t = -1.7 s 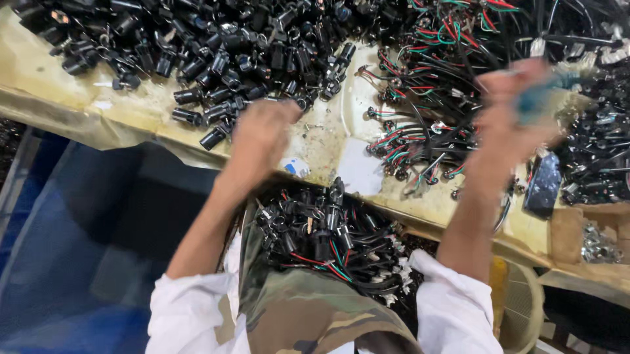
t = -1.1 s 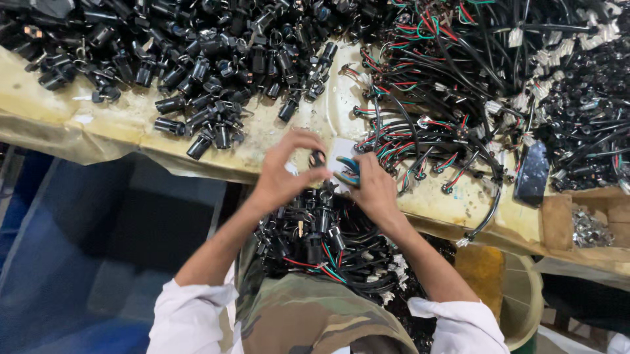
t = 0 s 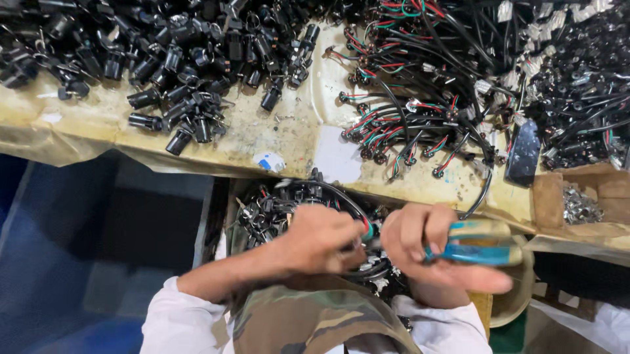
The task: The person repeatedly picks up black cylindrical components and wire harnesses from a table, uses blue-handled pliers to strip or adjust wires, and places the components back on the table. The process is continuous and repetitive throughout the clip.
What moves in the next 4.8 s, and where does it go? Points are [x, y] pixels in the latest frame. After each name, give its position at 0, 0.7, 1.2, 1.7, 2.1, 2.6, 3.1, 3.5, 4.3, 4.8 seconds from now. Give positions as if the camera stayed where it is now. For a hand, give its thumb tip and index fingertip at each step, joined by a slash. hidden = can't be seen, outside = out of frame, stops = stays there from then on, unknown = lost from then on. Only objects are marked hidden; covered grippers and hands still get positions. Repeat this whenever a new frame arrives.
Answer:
blue-handled pliers: [468, 246] [348, 90] [332, 161] [334, 169] [378, 207] [444, 221] [441, 144] [370, 131] [336, 164] [378, 212]
black cylindrical key switch: [271, 98] [271, 98] [276, 102] [309, 173] [327, 210] [354, 246] hidden hidden hidden hidden
black cylindrical key switch: hidden hidden hidden hidden hidden hidden hidden hidden [309, 173] [339, 228]
black wire harness: [340, 194] [362, 251] hidden hidden hidden hidden hidden hidden hidden hidden
black wire harness: hidden hidden hidden hidden [355, 217] [371, 182] [364, 270] hidden hidden hidden
left hand: [358, 252]/[350, 236] [315, 276]/[343, 261] [287, 112]/[276, 95] [329, 184]/[325, 168] [340, 226]/[340, 207] [360, 253]/[350, 238] [308, 281]/[334, 268] [335, 48]/[321, 19] [332, 185]/[314, 162] [347, 243]/[332, 225]
right hand: [452, 267]/[416, 245] [346, 97]/[363, 85] [338, 171]/[343, 155] [331, 177]/[335, 160] [358, 209]/[363, 201] [474, 248]/[422, 234] [395, 148]/[406, 143] [365, 138]/[366, 130] [334, 171]/[340, 155] [351, 224]/[352, 214]

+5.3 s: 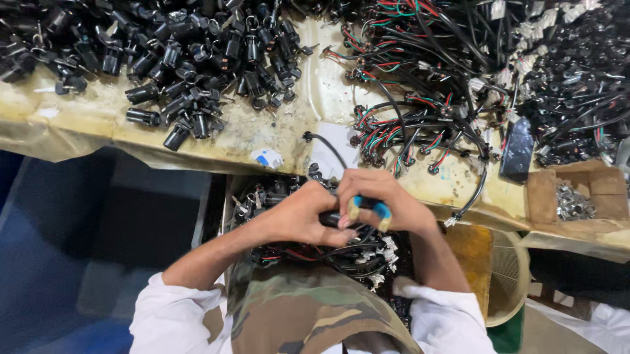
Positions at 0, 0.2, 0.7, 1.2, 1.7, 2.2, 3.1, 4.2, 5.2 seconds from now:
blue-handled pliers: [369, 209] [362, 198] [430, 231] [404, 110] [329, 153] [429, 168] [428, 208] [428, 147] [340, 145]
black cylindrical key switch: [332, 218] [324, 207] [347, 247] hidden hidden hidden hidden hidden hidden
black cylindrical key switch: hidden hidden hidden hidden [276, 117] [301, 176] [325, 195] [302, 269] hidden
black wire harness: [333, 150] [335, 147] [349, 177] hidden hidden hidden hidden hidden hidden
black wire harness: hidden hidden hidden hidden hidden [399, 104] [407, 133] [371, 243] hidden
left hand: [348, 241]/[342, 226] [340, 221]/[331, 212] [366, 256]/[350, 242] [302, 178]/[302, 156] [286, 124]/[270, 104] [329, 188]/[314, 162] [339, 209]/[344, 187] [325, 279]/[341, 266] [277, 89]/[284, 71]
right hand: [354, 222]/[355, 212] [333, 202]/[339, 197] [442, 246]/[399, 245] [394, 119]/[399, 112] [335, 165]/[340, 146] [372, 168]/[382, 158] [364, 204]/[374, 192] [408, 136]/[422, 140] [343, 153]/[348, 139]

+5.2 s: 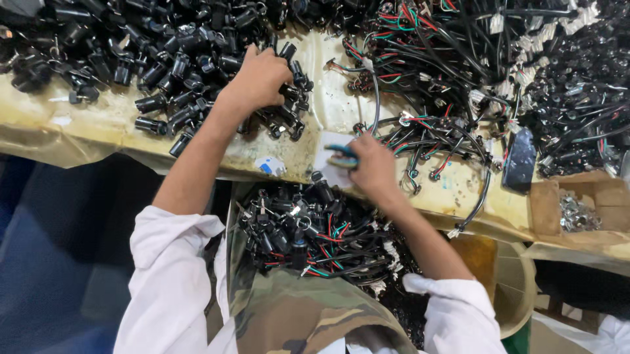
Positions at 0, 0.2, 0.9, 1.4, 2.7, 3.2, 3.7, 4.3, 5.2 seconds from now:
blue-handled pliers: [342, 156] [332, 164] [334, 171] [341, 162] [366, 164] [370, 207] [360, 230] [338, 177] [363, 210]
black cylindrical key switch: hidden [300, 92] [303, 147] [308, 147] [277, 187] [323, 202] [330, 219] [265, 155] [326, 220]
black wire harness: [376, 98] [376, 98] [376, 98] [376, 98] [376, 98] [376, 98] [376, 98] [376, 98] [321, 174]
left hand: [281, 101]/[288, 85] [301, 107]/[298, 86] [306, 134]/[313, 148] [317, 155]/[325, 145] [298, 198]/[283, 172] [322, 215]/[334, 186] [320, 232]/[334, 203] [268, 160]/[272, 145] [338, 231]/[337, 217]
right hand: [345, 164]/[349, 151] [342, 178]/[345, 157] [342, 176]/[342, 161] [334, 171]/[349, 156] [334, 171]/[337, 166] [335, 207]/[344, 196] [340, 227]/[344, 211] [343, 182]/[345, 168] [342, 220]/[354, 213]

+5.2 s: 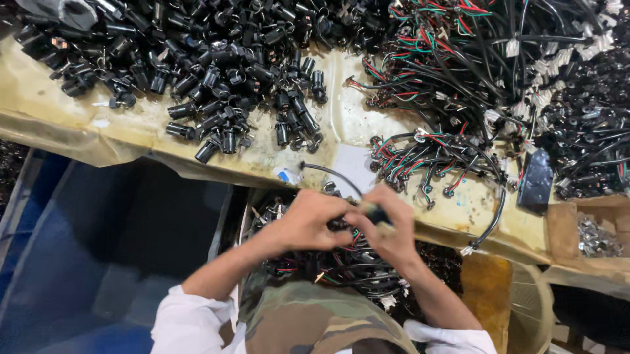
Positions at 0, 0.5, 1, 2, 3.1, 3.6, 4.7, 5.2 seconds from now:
blue-handled pliers: [375, 214] [435, 276] [381, 160] [349, 178] [453, 248] [429, 192] [451, 204] [375, 218]
black cylindrical key switch: [338, 224] [360, 250] hidden hidden hidden hidden hidden hidden
black cylindrical key switch: hidden hidden hidden [326, 187] [367, 270] hidden hidden hidden
black wire harness: [337, 175] [362, 193] hidden hidden hidden hidden hidden hidden
black wire harness: hidden hidden hidden hidden [378, 197] [381, 289] hidden hidden
black wire harness: hidden hidden hidden hidden hidden hidden [415, 148] [339, 169]
left hand: [349, 236]/[349, 221] [368, 259]/[372, 240] [312, 189]/[335, 175] [342, 196]/[323, 176] [372, 279]/[361, 262] [317, 295]/[339, 276] [350, 225]/[350, 210] [355, 238]/[351, 222]
right hand: [354, 224]/[366, 217] [433, 273]/[409, 265] [388, 158]/[386, 146] [359, 179]/[358, 166] [489, 283]/[432, 266] [393, 201]/[398, 188] [399, 194]/[403, 187] [350, 217]/[364, 209]

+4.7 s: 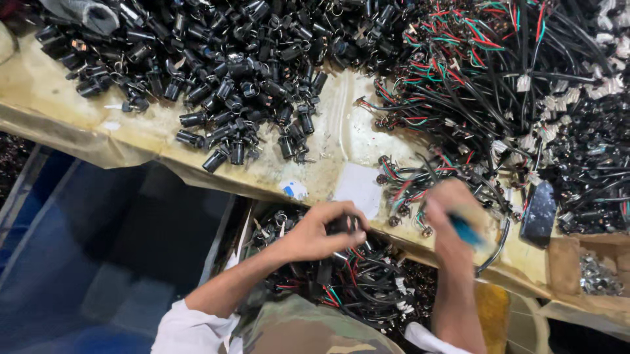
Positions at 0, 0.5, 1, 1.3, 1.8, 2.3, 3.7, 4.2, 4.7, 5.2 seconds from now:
blue-handled pliers: [463, 228] [386, 236] [447, 289] [436, 153] [470, 131] [358, 197] [462, 271] [467, 277] [384, 193] [356, 191]
black cylindrical key switch: [345, 225] [349, 235] [368, 277] hidden hidden hidden hidden hidden hidden hidden
black cylindrical key switch: hidden [294, 144] [294, 144] [294, 144] [289, 138] [317, 161] [373, 281] [373, 272] hidden hidden
black cylindrical key switch: hidden hidden hidden hidden hidden hidden [293, 156] [293, 156] [293, 156] [306, 158]
black wire harness: [429, 169] [352, 185] [379, 209] [390, 292] hidden hidden hidden hidden hidden hidden
black wire harness: hidden hidden hidden hidden hidden hidden [377, 218] [376, 213] [381, 275] hidden
left hand: [360, 242]/[361, 226] [364, 254]/[361, 239] [382, 289]/[373, 269] [336, 301]/[361, 291] [297, 143]/[280, 129] [318, 165]/[325, 152] [373, 291]/[368, 274] [386, 287]/[375, 269] [328, 297]/[357, 278] [313, 171]/[302, 154]
right hand: [411, 214]/[415, 207] [361, 233]/[375, 226] [448, 301]/[412, 289] [402, 162]/[420, 159] [479, 111]/[473, 107] [354, 200]/[358, 190] [491, 298]/[435, 282] [463, 276]/[428, 281] [389, 187]/[387, 175] [348, 200]/[357, 187]

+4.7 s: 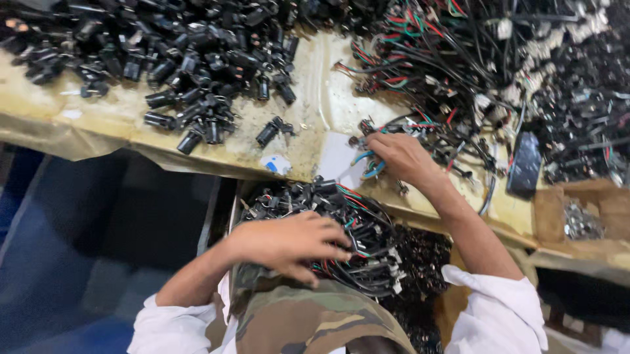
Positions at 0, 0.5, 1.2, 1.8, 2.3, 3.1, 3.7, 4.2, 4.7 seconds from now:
blue-handled pliers: [369, 163] [341, 165] [396, 220] [445, 222] [360, 144] [335, 166] [383, 213] [393, 211] [401, 244]
black cylindrical key switch: [269, 132] [284, 133] [344, 211] [360, 251] [345, 246] hidden hidden hidden hidden
black cylindrical key switch: [286, 93] [286, 93] [286, 93] [286, 93] [286, 93] [309, 147] [339, 213] [341, 212] hidden
black wire harness: hidden hidden [312, 109] [347, 191] [367, 258] hidden hidden hidden hidden
black wire harness: hidden hidden hidden hidden hidden [379, 122] [364, 134] [362, 177] [374, 190]
left hand: [318, 273]/[346, 251] [293, 146]/[279, 129] [354, 227]/[347, 209] [368, 261]/[361, 242] [308, 281]/[327, 276] [316, 158]/[319, 138] [349, 232]/[353, 212] [357, 223]/[357, 203] [367, 222]/[360, 201]
right hand: [374, 157]/[371, 145] [333, 174]/[341, 160] [384, 214]/[383, 205] [480, 254]/[422, 241] [349, 162]/[362, 153] [344, 173]/[344, 156] [360, 218]/[370, 203] [358, 215]/[372, 202] [382, 223]/[388, 226]

